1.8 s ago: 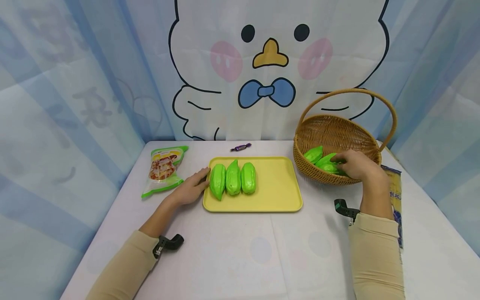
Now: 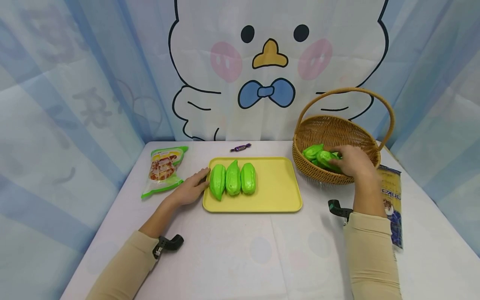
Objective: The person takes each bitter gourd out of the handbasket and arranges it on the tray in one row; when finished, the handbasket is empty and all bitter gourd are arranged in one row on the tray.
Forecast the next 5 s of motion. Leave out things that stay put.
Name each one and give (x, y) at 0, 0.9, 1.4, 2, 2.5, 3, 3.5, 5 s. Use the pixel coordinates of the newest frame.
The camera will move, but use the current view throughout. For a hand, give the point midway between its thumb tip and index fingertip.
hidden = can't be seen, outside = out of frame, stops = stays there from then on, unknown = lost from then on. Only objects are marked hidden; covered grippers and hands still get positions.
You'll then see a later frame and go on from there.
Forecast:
green bitter gourd: (329, 159) (329, 159) (330, 158) (330, 149) (330, 139) (313, 140) (292, 148) (267, 176)
right hand: (327, 155) (326, 152) (328, 149) (326, 138) (329, 128) (317, 128) (293, 136) (264, 166)

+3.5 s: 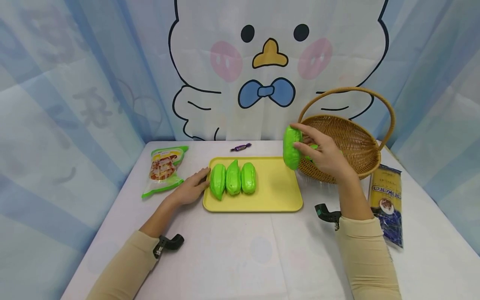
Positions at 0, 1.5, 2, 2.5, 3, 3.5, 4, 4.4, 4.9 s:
green bitter gourd: (293, 148) (267, 175) (267, 178) (265, 179) stops
right hand: (293, 136) (264, 166) (265, 169) stops

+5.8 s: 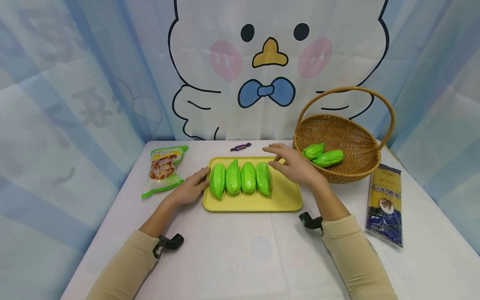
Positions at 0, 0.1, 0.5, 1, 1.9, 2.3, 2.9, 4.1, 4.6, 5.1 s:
right hand: (267, 156) (269, 153) (297, 132) (311, 127) (311, 135) (312, 140) (312, 145) (307, 148) stops

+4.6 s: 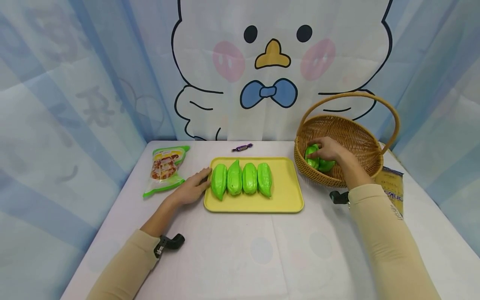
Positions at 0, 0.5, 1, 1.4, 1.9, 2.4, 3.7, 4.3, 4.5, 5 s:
green bitter gourd: (312, 156) (312, 154) (311, 151) (312, 147) (319, 134) (306, 134) (279, 169) (282, 175) (282, 178) (281, 179)
right hand: (308, 150) (306, 149) (307, 146) (308, 141) (317, 127) (308, 127) (276, 161) (276, 168) stops

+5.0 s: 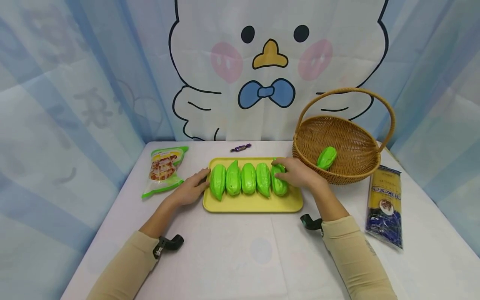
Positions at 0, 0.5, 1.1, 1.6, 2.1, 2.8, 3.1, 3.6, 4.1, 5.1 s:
right hand: (274, 169) (273, 168) (272, 169) (274, 169) (274, 171) (273, 171) (274, 170) (273, 158) (290, 139) (318, 134)

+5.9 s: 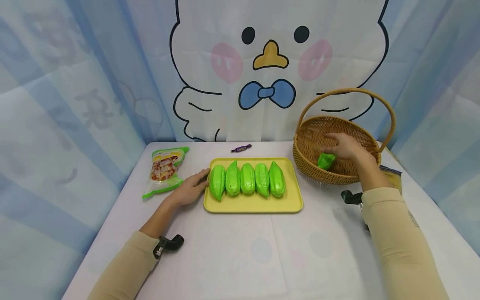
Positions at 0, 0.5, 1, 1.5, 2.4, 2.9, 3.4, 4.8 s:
green bitter gourd: (326, 160) (326, 159) (325, 160) (326, 159) (326, 152) (326, 136) (315, 138) (289, 167)
right hand: (322, 142) (321, 148) (322, 154) (322, 154) (321, 146) (320, 130) (310, 133) (285, 164)

